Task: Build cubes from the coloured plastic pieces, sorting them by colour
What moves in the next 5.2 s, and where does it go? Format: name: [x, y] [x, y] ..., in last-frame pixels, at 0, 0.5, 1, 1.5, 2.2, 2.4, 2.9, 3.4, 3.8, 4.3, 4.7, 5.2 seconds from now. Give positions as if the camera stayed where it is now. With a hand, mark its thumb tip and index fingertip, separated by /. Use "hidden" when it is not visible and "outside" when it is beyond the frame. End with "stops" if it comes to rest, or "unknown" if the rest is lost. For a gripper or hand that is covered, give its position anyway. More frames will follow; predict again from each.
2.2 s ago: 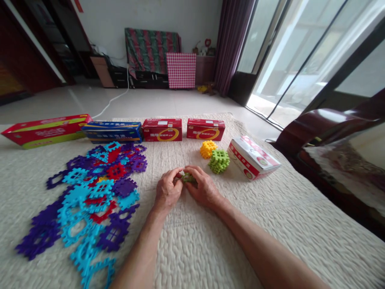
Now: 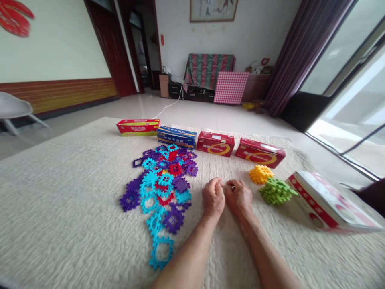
red plastic frame piece: hidden hidden hidden hidden hidden hidden [175, 146] [208, 159] [212, 177] [212, 178] [222, 176] [228, 181]
solid red plastic piece: hidden hidden hidden hidden hidden hidden hidden [170, 159] [171, 158] [171, 156] [197, 160] [205, 176]
left hand: [218, 185]/[223, 180] [209, 181]/[214, 174] [190, 150]/[195, 144] [171, 152]/[169, 149] [177, 153]/[174, 148] [177, 154]/[175, 150] [176, 150]/[176, 146] [212, 163]/[211, 154] [176, 157]/[179, 153] [169, 158]/[172, 154] [195, 162]/[196, 155] [194, 176]/[194, 166]
right hand: [229, 187]/[226, 186] [223, 179]/[221, 178] [221, 177]/[218, 175] [220, 177]/[218, 175] [220, 177]/[218, 175] [220, 177]/[218, 175] [221, 177]/[218, 175] [233, 171]/[231, 165] [214, 174]/[212, 170] [206, 180]/[208, 172] [220, 173]/[226, 165] [205, 180]/[203, 176]

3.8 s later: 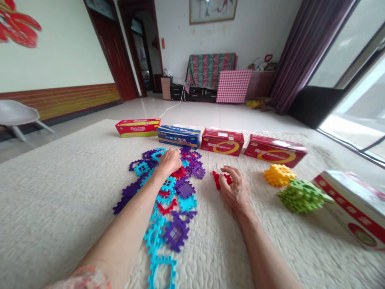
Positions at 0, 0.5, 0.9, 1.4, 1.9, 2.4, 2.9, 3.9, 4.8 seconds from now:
red plastic frame piece: [220, 179] [219, 180] [231, 177] [240, 184] [250, 185] stops
solid red plastic piece: [172, 158] [173, 156] [202, 159] [213, 178] [220, 178] hidden hidden hidden hidden
purple window piece: hidden hidden [190, 169] [190, 169] [190, 169] [198, 162] [205, 171] [205, 171] [215, 175]
left hand: [179, 158]/[182, 152] [171, 159]/[174, 154] [199, 162]/[201, 154] [200, 178]/[199, 167] [182, 158]/[185, 148] [196, 168]/[195, 166] [194, 163]/[198, 164] [164, 158]/[162, 158] [199, 159]/[198, 167]
right hand: [223, 175]/[220, 171] [214, 183]/[215, 174] [229, 174]/[236, 165] [213, 183]/[210, 178] [221, 183]/[216, 174] [215, 182]/[211, 177] [213, 181]/[208, 176] [211, 182]/[206, 178] [217, 178]/[215, 173]

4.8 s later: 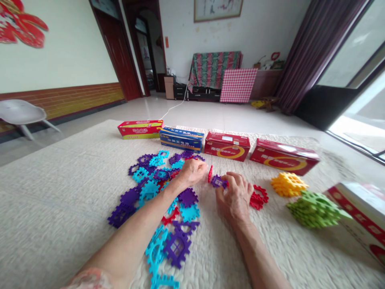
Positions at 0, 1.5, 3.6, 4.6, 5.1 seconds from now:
red toothed plastic piece: [211, 174] [203, 182] [216, 175] hidden hidden
red open square piece: hidden [196, 174] [196, 175] [206, 183] [205, 184]
left hand: [202, 165]/[201, 173] [192, 173]/[193, 171] [186, 173]/[189, 169] [169, 163]/[170, 161] [175, 163]/[175, 163]
right hand: [221, 186]/[219, 181] [207, 191]/[205, 187] [214, 187]/[209, 187] [208, 191]/[206, 187] [207, 191]/[205, 192]

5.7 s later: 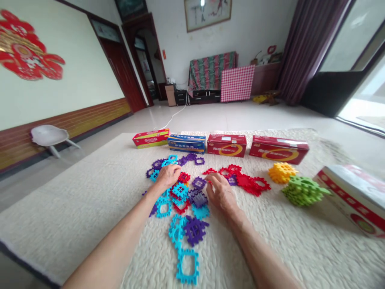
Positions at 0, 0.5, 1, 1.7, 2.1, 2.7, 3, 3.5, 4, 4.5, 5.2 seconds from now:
red window piece: [184, 177] [184, 177] [184, 177] [184, 177] [184, 177] [184, 177] [184, 177] [184, 177] [184, 177] [184, 177] [188, 170]
left hand: [179, 170]/[182, 169] [153, 190]/[154, 183] [157, 192]/[160, 185] [157, 192]/[162, 187] [158, 192]/[162, 187] [161, 191]/[165, 185] [172, 184]/[172, 178] [171, 182]/[174, 177] [171, 182]/[174, 177] [171, 184]/[174, 176] [167, 178]/[172, 172]
right hand: [211, 185]/[205, 181] [195, 198]/[198, 188] [193, 200]/[196, 192] [192, 204]/[193, 193] [193, 204]/[193, 193] [191, 203]/[192, 190] [197, 199]/[199, 188] [199, 198]/[198, 191] [199, 199]/[198, 192] [199, 199]/[198, 193] [198, 175]/[189, 167]

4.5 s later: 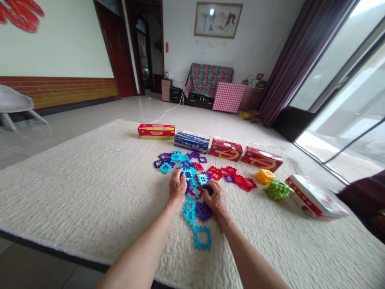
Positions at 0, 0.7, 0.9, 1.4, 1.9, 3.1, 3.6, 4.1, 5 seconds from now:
red window piece: [198, 167] [196, 166] [196, 165] hidden hidden [204, 171] [202, 171] [215, 170] hidden
left hand: [182, 176]/[183, 170] [176, 171]/[181, 166] [178, 171]/[183, 167] [179, 173]/[184, 169] [178, 174]/[184, 171] [179, 166]/[183, 166] stops
right hand: [206, 191]/[205, 186] [202, 171]/[195, 164] [200, 169]/[194, 166] [207, 173]/[199, 163] [209, 184]/[202, 173] [219, 177]/[212, 171] [206, 176]/[201, 171] [214, 174]/[211, 167] [217, 174]/[215, 174]

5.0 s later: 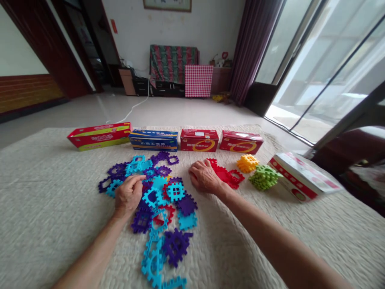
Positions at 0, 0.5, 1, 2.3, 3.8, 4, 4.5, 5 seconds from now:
yellow plastic piece: [169, 178] [168, 179] [167, 179] [182, 166] [194, 172] stops
right hand: [191, 176]/[190, 175] [171, 185]/[167, 186] [172, 178]/[171, 181] [190, 167]/[188, 166] [169, 204]/[164, 189] [175, 207]/[162, 188] [184, 202]/[173, 189] [171, 197]/[165, 196]

